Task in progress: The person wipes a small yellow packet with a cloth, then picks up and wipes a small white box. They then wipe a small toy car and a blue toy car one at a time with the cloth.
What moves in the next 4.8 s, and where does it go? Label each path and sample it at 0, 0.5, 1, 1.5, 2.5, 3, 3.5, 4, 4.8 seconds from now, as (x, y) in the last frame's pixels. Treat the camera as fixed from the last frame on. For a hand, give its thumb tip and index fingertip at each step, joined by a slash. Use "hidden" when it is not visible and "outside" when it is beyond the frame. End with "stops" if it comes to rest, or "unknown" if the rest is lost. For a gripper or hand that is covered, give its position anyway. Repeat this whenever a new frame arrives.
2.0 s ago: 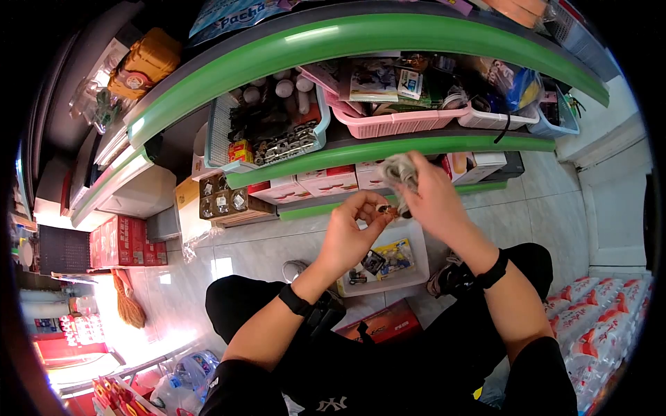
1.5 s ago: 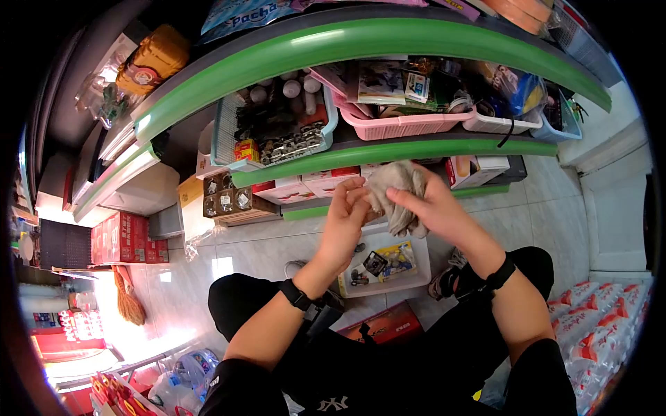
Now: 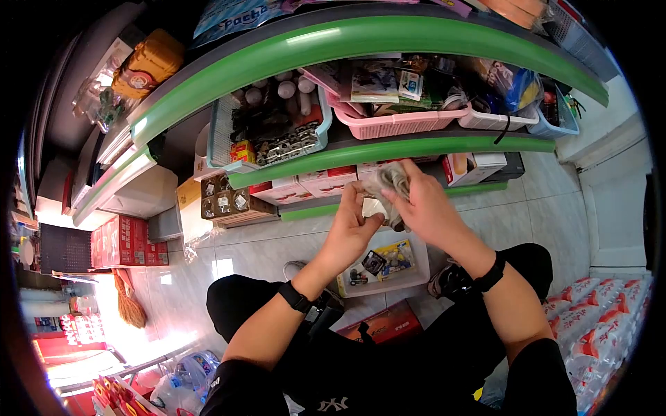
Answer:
grey-beige cloth: (388, 187) (382, 198) (395, 187) (401, 171) (406, 192) (383, 216) (336, 203) (321, 195) (364, 231)
small white-backed packet with gold contents: (373, 209) (363, 214) (380, 204) (389, 213) (390, 129) (384, 71) stops
light blue basket of bulbs and hardware: (270, 122) (270, 122) (270, 122) (270, 122) (270, 122) (270, 122) (265, 124) (256, 128) (260, 162)
left hand: (383, 216)/(377, 186) (379, 217)/(376, 193) (384, 217)/(380, 191) (389, 226)/(389, 202) (368, 198)/(375, 186) (328, 196)/(329, 187) (249, 181)/(237, 161) (241, 182)/(235, 161) (194, 185)/(229, 174)
right hand: (389, 193)/(398, 165) (381, 205)/(390, 171) (390, 194)/(395, 162) (408, 181)/(409, 156) (412, 125)/(393, 134) (360, 169)/(353, 170) (306, 163)/(326, 143) (305, 152)/(312, 153) (354, 156)/(333, 179)

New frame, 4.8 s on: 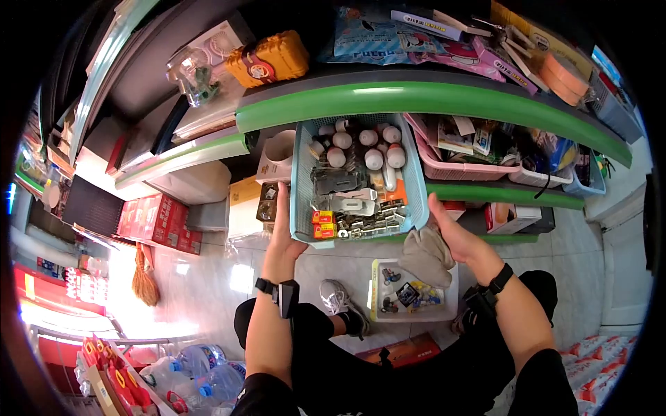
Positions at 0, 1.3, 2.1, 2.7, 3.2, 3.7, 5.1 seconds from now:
grey-beige cloth: (427, 256) (341, 328) (323, 327) (310, 314) (374, 325) (473, 317) (477, 241)
light blue basket of bulbs and hardware: (356, 179) (242, 287) (280, 318) (273, 282) (277, 262) stops
left hand: (280, 183)/(312, 183) (204, 304)/(235, 286) (261, 331)/(279, 323) (257, 300)/(271, 288) (265, 282)/(274, 273) (272, 305)/(276, 302) (446, 231)/(451, 216)
right hand: (434, 191)/(406, 208) (279, 278)/(278, 296) (296, 300)/(300, 317) (285, 291)/(293, 305) (380, 258)/(362, 280) (497, 249)/(464, 265) (506, 229)/(491, 223)

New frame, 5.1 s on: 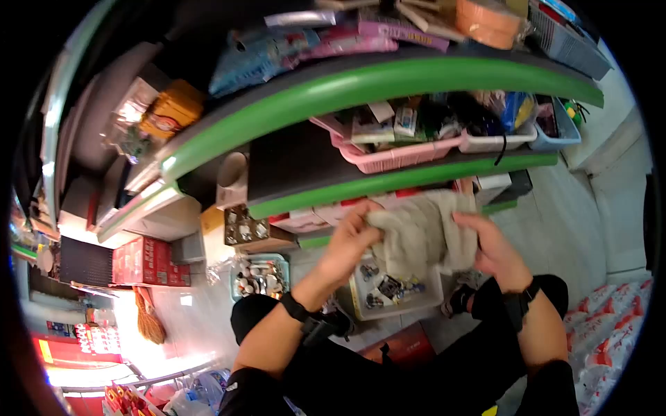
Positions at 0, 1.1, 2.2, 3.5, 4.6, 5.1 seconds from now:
grey-beige cloth: (421, 233) (419, 217) (489, 204) (451, 219) (437, 205) (430, 228)
small blue toy cars in clear wrap: (368, 271) (368, 271) (368, 271) (380, 277) (387, 274) (369, 229)
left hand: (382, 230)/(386, 212) (363, 226)/(365, 232) (373, 286)/(377, 280) (377, 297)/(383, 288) (394, 271)/(395, 263) (366, 219)/(379, 231)
right hand: (454, 212)/(437, 208) (425, 208)/(416, 206) (517, 158)/(469, 168) (459, 185)/(436, 188) (433, 185)/(413, 186) (435, 216)/(422, 189)

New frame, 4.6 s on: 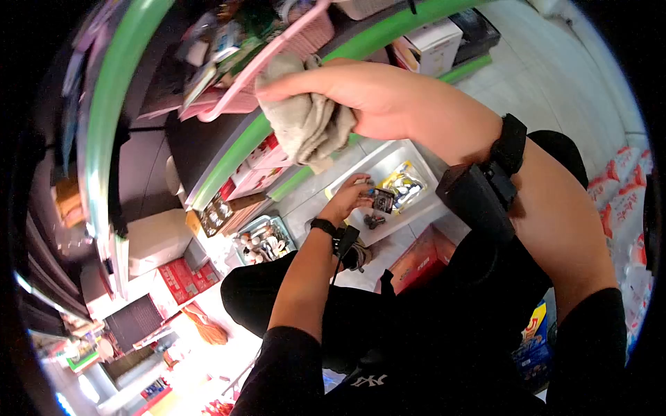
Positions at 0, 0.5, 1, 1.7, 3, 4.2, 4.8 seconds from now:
grey-beige cloth: (304, 114) (277, 164) (277, 163) (302, 132) (290, 165) (292, 176) (289, 151)
small blue toy cars in clear wrap: (367, 190) (279, 172) (330, 178) (302, 151) (301, 170) (307, 191) (290, 167)
left hand: (368, 187)/(369, 177) (240, 178)/(264, 182) (282, 164)/(301, 163) (260, 163)/(276, 164) (286, 180)/(280, 158) (255, 174)/(297, 185) (231, 172)/(283, 165)
right hand: (264, 98)/(261, 110) (250, 153)/(249, 115) (269, 179)/(275, 148) (279, 114)/(283, 118) (277, 174)/(276, 137) (270, 189)/(279, 157) (263, 150)/(268, 126)

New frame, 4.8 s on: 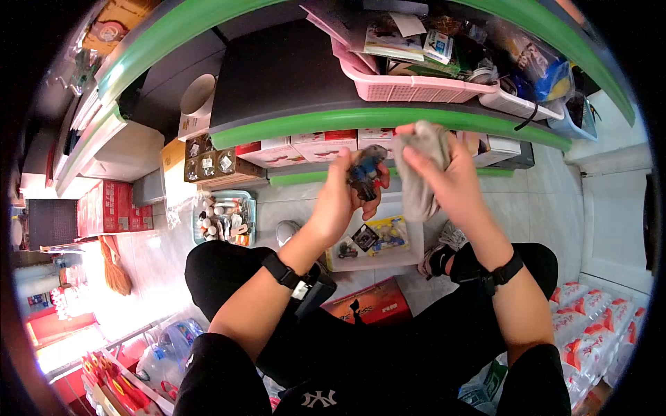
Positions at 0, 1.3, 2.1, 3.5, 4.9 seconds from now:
grey-beige cloth: (420, 168) (383, 186) (404, 167) (389, 188) (390, 192)
small blue toy cars in clear wrap: (366, 172) (363, 179) (381, 200) (369, 200) (373, 163)
left hand: (343, 141)/(388, 171) (344, 161)/(371, 175) (362, 166)/(389, 188) (349, 154)/(390, 176) (349, 143)/(387, 159)
right hand: (406, 152)/(407, 133) (377, 199)/(381, 151) (399, 178)/(409, 149) (384, 188)/(394, 161) (390, 203)/(394, 175)

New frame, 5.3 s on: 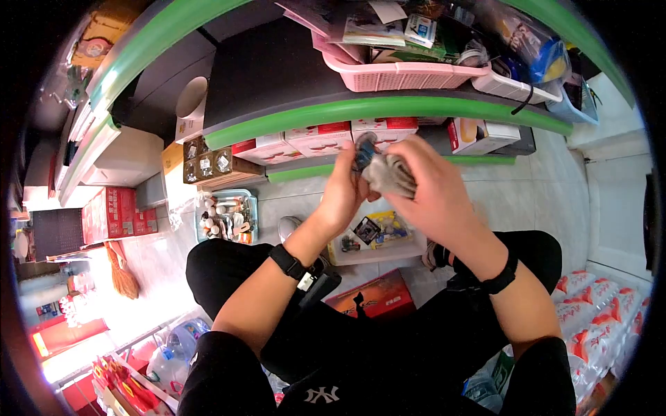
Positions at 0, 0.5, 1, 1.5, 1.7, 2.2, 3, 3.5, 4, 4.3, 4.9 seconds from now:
grey-beige cloth: (390, 175) (399, 159) (397, 171) (407, 163) (409, 169) (409, 175) (429, 158) (390, 165) (425, 138) (404, 164) (404, 160)
small blue toy cars in clear wrap: (364, 154) (360, 152) (368, 144) (375, 147) (378, 153) (370, 144) (397, 177) (372, 190) (377, 171) (364, 175) (375, 182)
left hand: (346, 140)/(380, 157) (335, 139)/(373, 140) (350, 143)/(378, 139) (361, 144)/(379, 142) (362, 150)/(379, 152) (370, 152)/(374, 137) (397, 189)/(400, 170) (377, 172)/(391, 161) (369, 164)/(396, 149) (358, 155)/(385, 150) (358, 151)/(390, 163)
right hand: (389, 188)/(394, 157) (402, 169)/(404, 142) (383, 169)/(399, 144) (394, 155)/(407, 131) (390, 156)/(401, 137) (398, 153)/(396, 139) (417, 134)/(415, 131) (392, 174)/(385, 137) (416, 127)/(431, 105) (393, 167)/(398, 130) (397, 154)/(408, 125)

